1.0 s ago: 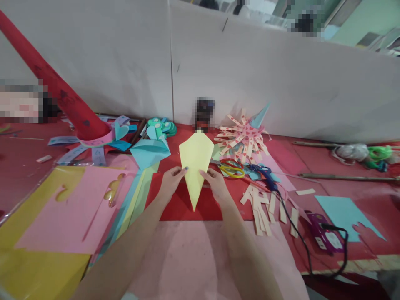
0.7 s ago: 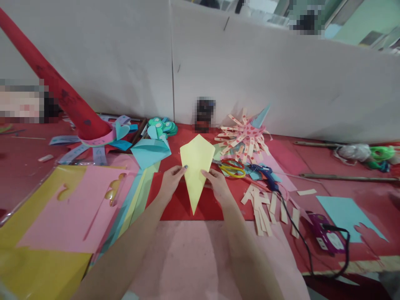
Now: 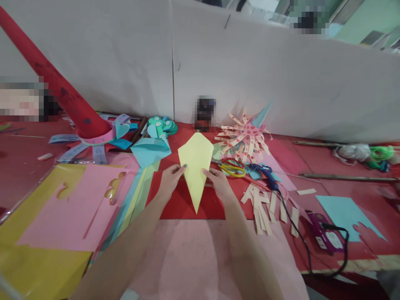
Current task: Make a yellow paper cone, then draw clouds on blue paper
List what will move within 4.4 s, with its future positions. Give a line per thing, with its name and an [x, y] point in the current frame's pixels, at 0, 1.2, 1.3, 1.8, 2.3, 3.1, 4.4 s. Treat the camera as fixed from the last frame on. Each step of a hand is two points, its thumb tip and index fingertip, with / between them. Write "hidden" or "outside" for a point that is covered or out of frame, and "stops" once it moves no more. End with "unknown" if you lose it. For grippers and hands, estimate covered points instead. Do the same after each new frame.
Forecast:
folded yellow paper cone: [196, 166] [196, 167] [196, 167] [197, 167] [201, 164] [212, 154] [200, 168]
left hand: [187, 165]/[185, 173] [190, 167]/[190, 170] [190, 167]/[190, 170] [190, 168]/[189, 172] [194, 171]/[192, 172] [202, 189]/[202, 180] [193, 171]/[194, 174]

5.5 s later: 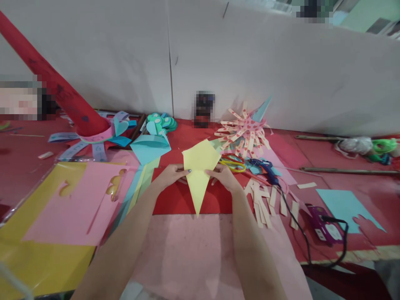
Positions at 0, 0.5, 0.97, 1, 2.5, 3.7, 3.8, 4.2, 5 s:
folded yellow paper cone: [199, 170] [198, 176] [199, 176] [199, 176] [198, 177] [198, 185] [197, 185] [196, 183] [196, 179]

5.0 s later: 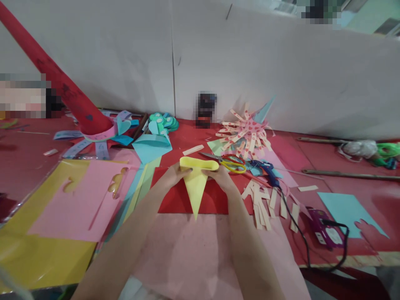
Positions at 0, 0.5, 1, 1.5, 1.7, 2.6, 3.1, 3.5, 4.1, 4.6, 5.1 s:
folded yellow paper cone: [197, 179] [199, 181] [201, 181] [201, 174] [200, 174] [202, 175] [200, 179] [199, 182] [199, 189] [198, 191] [197, 194]
left hand: [195, 170]/[194, 165] [193, 173]/[193, 168] [194, 171]/[195, 170] [192, 167]/[195, 165] [190, 167]/[193, 165] [189, 169]/[193, 166] [186, 167]/[192, 164] [190, 169]/[193, 161] [194, 172]/[195, 171] [194, 173]/[194, 174] [195, 177]/[196, 178]
right hand: [203, 171]/[201, 168] [203, 172]/[201, 169] [209, 172]/[204, 168] [209, 167]/[205, 163] [210, 168]/[206, 162] [213, 167]/[211, 165] [214, 168]/[209, 164] [215, 167]/[209, 167] [202, 173]/[200, 175] [201, 174]/[202, 177] [199, 177]/[198, 178]

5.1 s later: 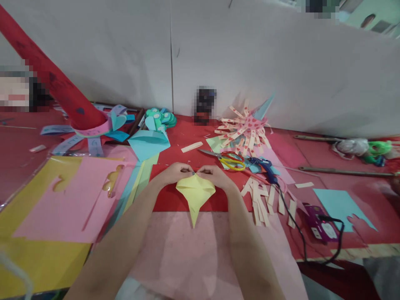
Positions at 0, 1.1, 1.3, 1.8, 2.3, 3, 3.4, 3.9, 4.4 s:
folded yellow paper cone: [196, 193] [197, 191] [198, 192] [197, 196] [193, 146] [196, 148] [197, 149] stops
left hand: [194, 174]/[194, 176] [190, 173]/[187, 178] [190, 174]/[189, 179] [191, 178]/[190, 181] [180, 153]/[180, 154] [196, 161]/[194, 163] [197, 161]/[196, 170] [196, 160]/[197, 171] [196, 162]/[196, 164]
right hand: [198, 174]/[197, 176] [203, 175]/[200, 177] [204, 176]/[201, 176] [203, 177]/[202, 179] [200, 166]/[199, 166] [199, 162]/[198, 165] [197, 162]/[197, 169] [200, 161]/[200, 165] [202, 159]/[204, 165]

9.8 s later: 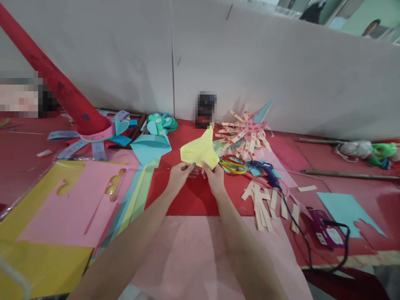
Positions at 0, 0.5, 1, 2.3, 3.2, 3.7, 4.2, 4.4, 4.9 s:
folded yellow paper cone: [201, 151] [210, 148] [197, 153] [198, 153] [196, 152] [195, 153] [196, 151] stops
left hand: [196, 163]/[194, 167] [194, 163]/[195, 168] [197, 165]/[196, 171] [196, 164]/[196, 174] [198, 166]/[198, 174] [198, 168]/[198, 175] [195, 162]/[197, 172] [193, 160]/[196, 168] [189, 157]/[192, 165]
right hand: [203, 162]/[204, 169] [214, 158]/[211, 163] [199, 164]/[200, 171] [201, 163]/[200, 173] [202, 163]/[201, 172] [204, 163]/[201, 172] [208, 160]/[201, 172] [209, 159]/[202, 172] [211, 160]/[206, 170]

